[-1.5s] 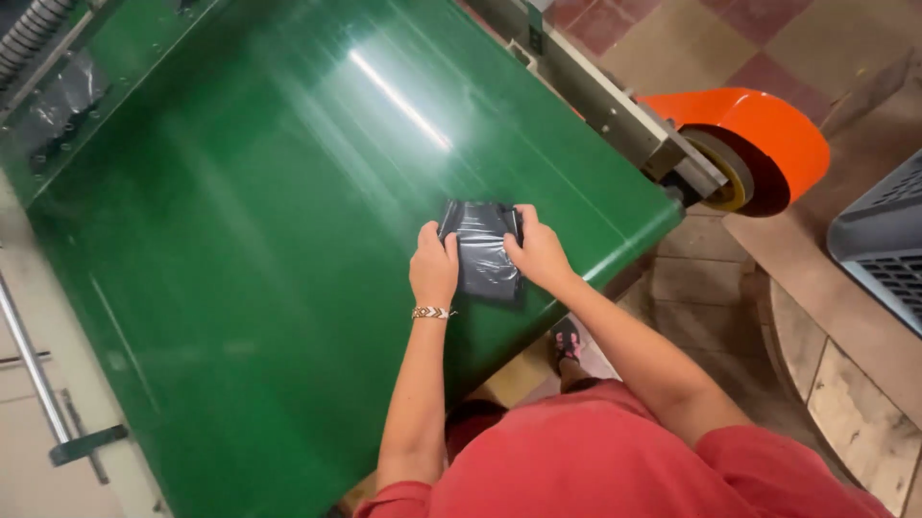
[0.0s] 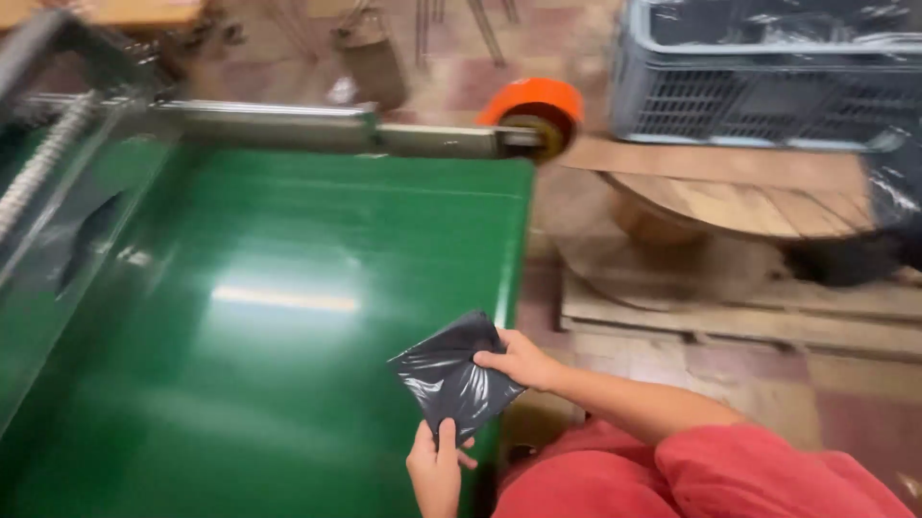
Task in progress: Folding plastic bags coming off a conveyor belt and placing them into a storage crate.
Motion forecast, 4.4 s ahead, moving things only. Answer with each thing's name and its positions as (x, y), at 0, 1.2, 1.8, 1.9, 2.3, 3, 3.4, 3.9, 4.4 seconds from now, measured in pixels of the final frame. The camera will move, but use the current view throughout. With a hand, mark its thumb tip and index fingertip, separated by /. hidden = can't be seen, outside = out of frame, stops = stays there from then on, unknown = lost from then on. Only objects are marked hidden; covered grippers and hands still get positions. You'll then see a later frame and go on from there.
black plastic bag: (455, 377) (747, 154) (741, 169) (741, 169) hidden hidden hidden hidden hidden
left hand: (447, 421)/(457, 430) (750, 237)/(737, 206) (669, 355)/(627, 338) (617, 406)/(579, 393) outside/(452, 517) outside (473, 402)/(441, 404) (512, 332)/(477, 330) (518, 347)/(480, 332)
right hand: (475, 357)/(468, 347) (722, 178)/(702, 164) (660, 226)/(648, 205) (611, 283)/(597, 263) (471, 422)/(448, 392) (453, 418)/(432, 388) (438, 297)/(421, 278) (452, 233)/(445, 206) (461, 234)/(466, 199)

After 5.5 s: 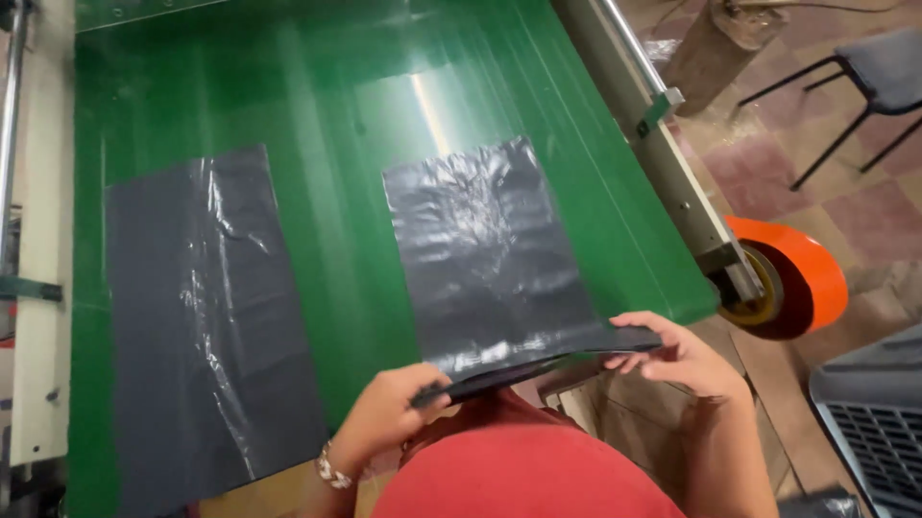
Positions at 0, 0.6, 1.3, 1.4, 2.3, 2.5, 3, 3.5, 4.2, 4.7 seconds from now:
black plastic bag: (490, 266) (482, 254) (484, 247) (484, 245) (486, 284) (483, 281) (489, 282) (520, 286) (519, 271) (519, 280)
left hand: (449, 402)/(448, 390) (400, 209)/(394, 212) (467, 234)/(469, 235) (433, 230)/(456, 232) (499, 282)/(486, 252) (487, 299)/(462, 261) (453, 336)/(460, 328) (488, 271)/(481, 278) (474, 279)/(463, 269) (280, 481)/(237, 429)
right hand: (642, 377)/(618, 324) (519, 180)/(525, 174) (510, 181)/(513, 167) (507, 177)/(507, 162) (469, 296)/(469, 252) (478, 290)/(489, 245) (463, 350)/(456, 314) (541, 303)/(532, 292) (482, 303)/(486, 261) (356, 453)/(319, 391)

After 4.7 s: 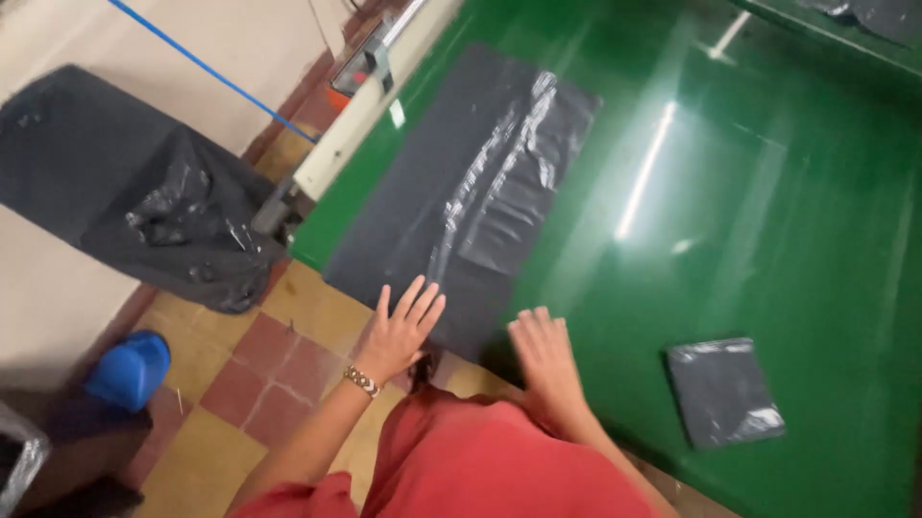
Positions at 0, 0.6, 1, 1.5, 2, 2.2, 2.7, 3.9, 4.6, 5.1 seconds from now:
black plastic bag: (464, 201) (483, 161) (510, 162) (506, 163) (487, 167) (486, 169) (483, 176) (494, 208) (635, 334) (691, 374)
left hand: (420, 354)/(443, 298) (405, 133)/(401, 123) (483, 61)/(479, 54) (511, 103)/(505, 109) (428, 78)/(447, 108) (438, 112)/(424, 93) (478, 162)/(472, 118) (473, 170)/(460, 167) (645, 301)/(646, 282) (721, 352)/(716, 335)
right hand: (492, 391)/(513, 326) (534, 205)/(541, 207) (586, 109)/(595, 103) (564, 124)/(579, 117) (523, 196)/(519, 180) (507, 191)/(516, 180) (490, 164)/(527, 138) (502, 225)/(502, 220) (680, 372)/(728, 371) (750, 415)/(795, 415)

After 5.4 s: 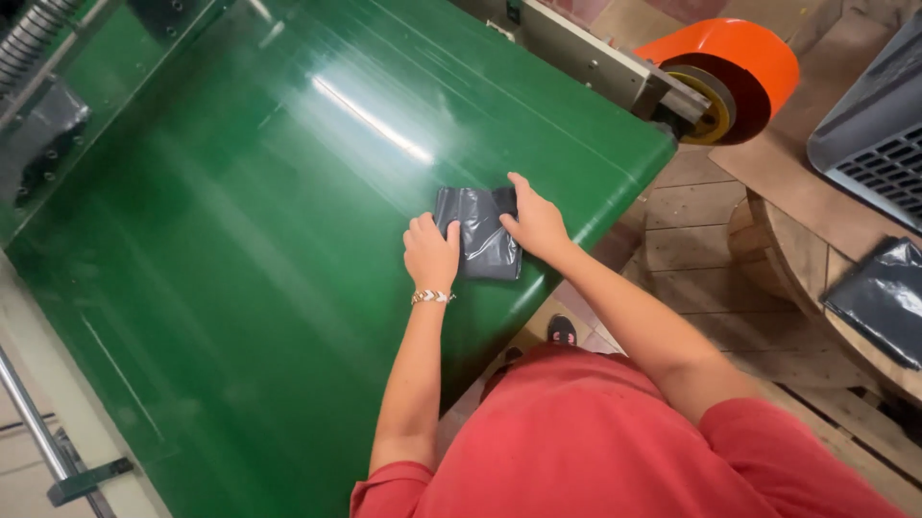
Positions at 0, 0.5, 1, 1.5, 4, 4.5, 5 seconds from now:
black plastic bag: (478, 233) (595, 287) outside outside hidden hidden hidden
left hand: (456, 225)/(431, 219) (533, 259)/(522, 245) (804, 309)/(802, 304) (859, 280)/(845, 275) unknown
right hand: (503, 219)/(510, 176) (556, 256)/(561, 205) outside outside (465, 397)/(457, 393) (466, 307)/(457, 303) (483, 262)/(475, 256)

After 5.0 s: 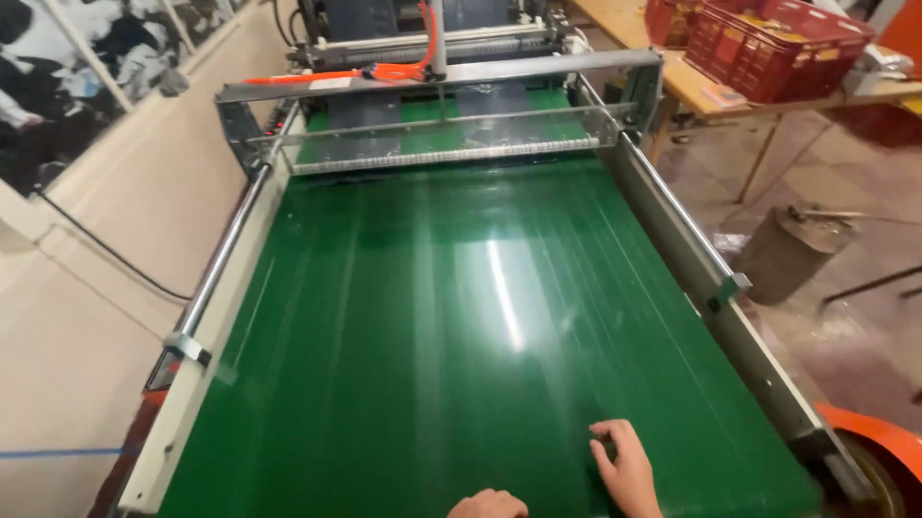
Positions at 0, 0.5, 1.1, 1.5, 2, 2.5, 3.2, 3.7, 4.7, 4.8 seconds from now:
black plastic bag: (486, 184) (486, 184) (546, 301) (566, 332) (579, 313) (554, 350) (563, 332) (554, 347) (549, 392) (545, 395)
left hand: outside outside/(509, 515) outside/(569, 495) outside/(577, 494) (517, 497)/(516, 486) (493, 320)/(486, 326) (506, 330)/(491, 304) (490, 330)/(528, 356) (533, 432)/(515, 384) (513, 444)/(497, 391)
right hand: (596, 443)/(592, 433) (623, 425)/(639, 404) (648, 403)/(688, 414) (682, 477)/(717, 486) (704, 460)/(691, 450) (609, 338)/(618, 339) (589, 333)/(610, 311) (593, 351)/(591, 325) (537, 408)/(558, 372) (564, 410)/(588, 373)

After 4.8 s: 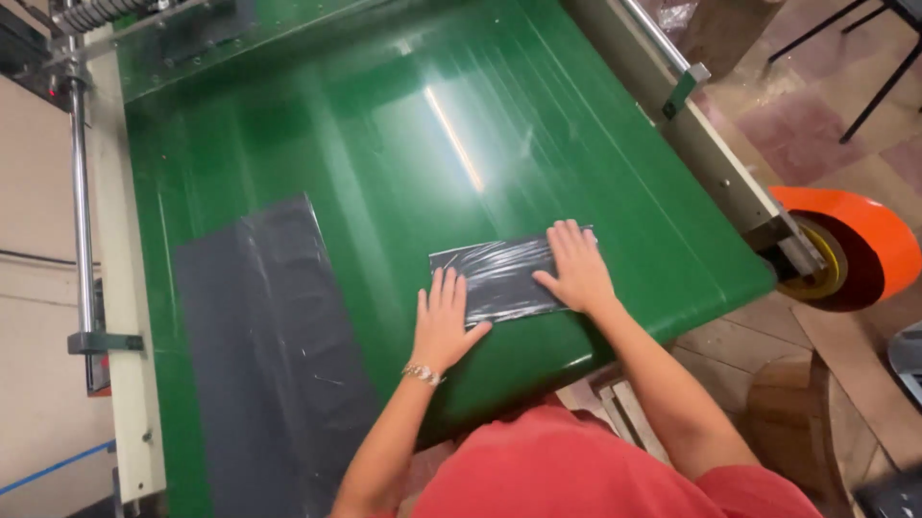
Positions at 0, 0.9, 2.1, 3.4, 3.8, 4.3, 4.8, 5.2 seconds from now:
black plastic bag: (511, 276) (553, 287) (547, 292) stops
black plastic bag: (274, 360) (274, 360) (274, 360) (290, 287) (269, 309) (264, 322) (268, 323) (275, 317)
left hand: (491, 325)/(462, 279) (518, 271)/(506, 279) (305, 504)/(291, 483) (207, 267)/(179, 258) (151, 300)/(213, 286) (179, 333)/(165, 328) (235, 347)/(198, 318) (223, 379)/(218, 387)
right hand: (534, 274)/(551, 229) (576, 308)/(565, 302) (412, 481)/(353, 477) (300, 223)/(312, 197) (285, 270)/(268, 251) (296, 331)/(296, 324) (273, 329)/(272, 279) (268, 384)/(229, 349)

